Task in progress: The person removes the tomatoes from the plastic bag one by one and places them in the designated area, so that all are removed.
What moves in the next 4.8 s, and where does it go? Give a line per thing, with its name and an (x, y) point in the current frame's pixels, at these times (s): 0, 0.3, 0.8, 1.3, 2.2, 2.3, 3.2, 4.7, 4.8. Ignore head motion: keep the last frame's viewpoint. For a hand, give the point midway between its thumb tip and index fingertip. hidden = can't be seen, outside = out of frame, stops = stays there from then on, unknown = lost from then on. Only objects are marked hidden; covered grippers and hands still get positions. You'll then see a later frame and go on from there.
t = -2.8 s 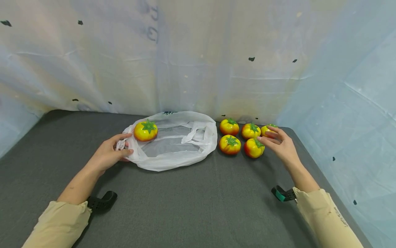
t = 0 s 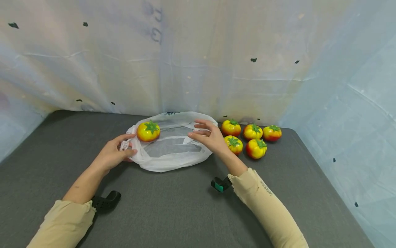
yellow-red tomato with green stem: (148, 132) (148, 132) (148, 132) (148, 132) (148, 132) (148, 132) (148, 131) (163, 134) (165, 134)
right hand: (190, 128) (182, 128) (174, 127) (162, 128) (149, 125) (148, 126) (146, 128) (160, 131) (162, 131)

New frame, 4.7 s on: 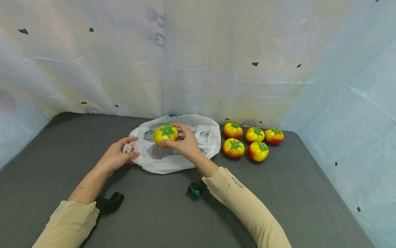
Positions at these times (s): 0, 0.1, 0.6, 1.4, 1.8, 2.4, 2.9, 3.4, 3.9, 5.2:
yellow-red tomato with green stem: (166, 136) (168, 136) (176, 136) (192, 137) (199, 137) (208, 137) (216, 137) (226, 138) (232, 139) (262, 133)
right hand: (162, 133) (164, 133) (173, 134) (190, 136) (198, 135) (206, 135) (215, 135) (224, 136) (231, 136) (262, 129)

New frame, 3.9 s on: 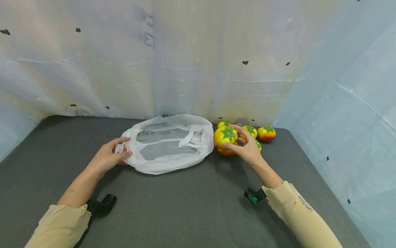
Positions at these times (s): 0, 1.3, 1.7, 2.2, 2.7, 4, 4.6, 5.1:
yellow-red tomato with green stem: (225, 137) (254, 130) (265, 130) (274, 135) (273, 143) (272, 149) stops
left hand: (127, 146) (127, 146) (127, 146) (127, 146) (126, 145) (125, 144) (121, 142) (115, 137)
right hand: (224, 134) (254, 127) (265, 128) (275, 132) (276, 140) (273, 145) (278, 139) (266, 136)

